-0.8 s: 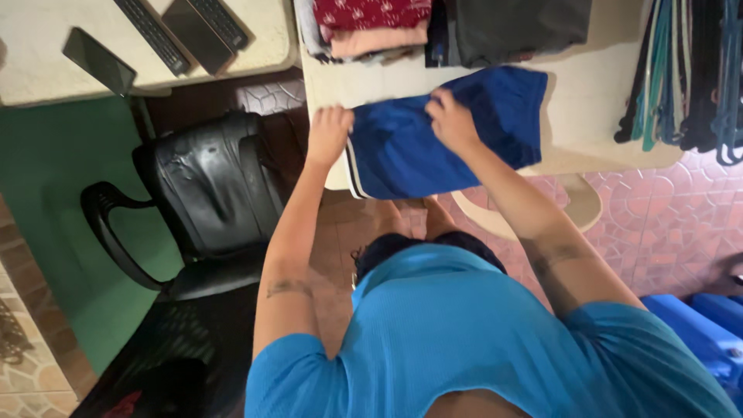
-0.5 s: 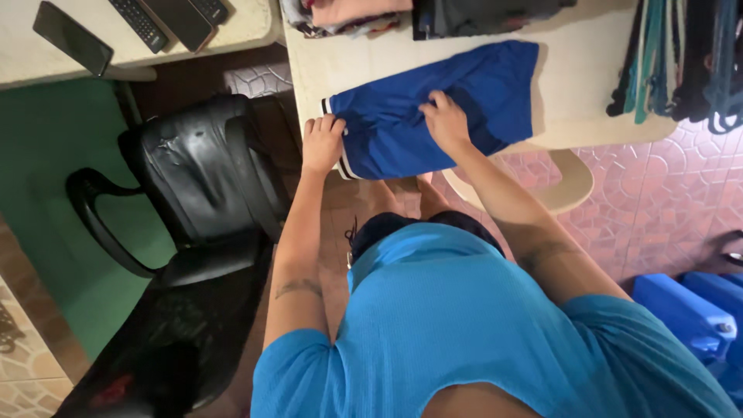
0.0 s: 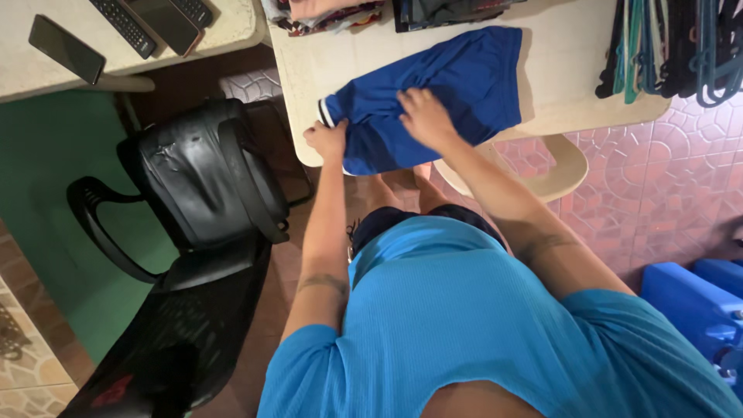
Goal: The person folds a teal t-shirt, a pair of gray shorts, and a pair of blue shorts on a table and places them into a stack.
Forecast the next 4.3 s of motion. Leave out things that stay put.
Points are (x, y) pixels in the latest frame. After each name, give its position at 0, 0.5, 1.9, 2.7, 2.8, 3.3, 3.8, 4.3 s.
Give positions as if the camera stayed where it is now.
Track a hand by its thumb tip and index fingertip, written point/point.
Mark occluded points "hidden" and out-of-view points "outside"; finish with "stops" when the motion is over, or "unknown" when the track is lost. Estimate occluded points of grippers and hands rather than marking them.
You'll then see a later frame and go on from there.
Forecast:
blue shorts with striped hems: (424, 100) (399, 107) (419, 120) (447, 113) (446, 111) (438, 98) (439, 127) outside
left hand: (346, 121)/(321, 125) (305, 106)/(289, 100) (377, 168)/(345, 168) (464, 181)/(468, 159) (456, 173)/(459, 153) (445, 158)/(434, 129) (406, 146)/(414, 142) (449, 14)/outside
right hand: (402, 119)/(400, 92) (361, 128)/(357, 112) (346, 145)/(357, 120) (476, 98)/(466, 76) (476, 97)/(467, 73) (444, 119)/(471, 106) (461, 130)/(446, 132) outside

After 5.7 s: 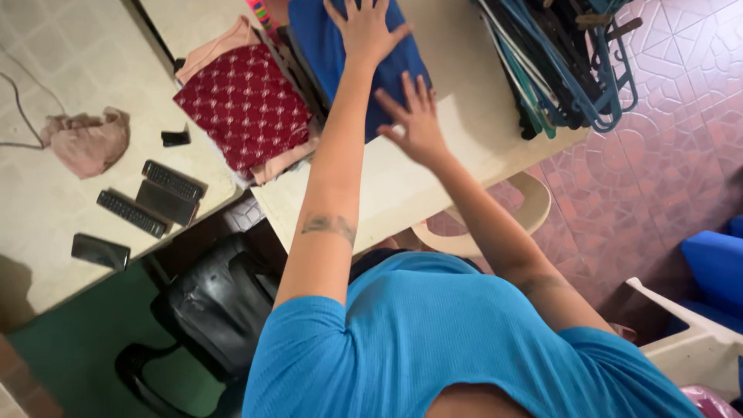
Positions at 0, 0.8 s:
blue shorts with striped hems: (362, 64) (265, 140)
left hand: (408, 26)/outside (285, 363)/(261, 365)
right hand: (380, 136)/(377, 101) (313, 354)/(289, 351)

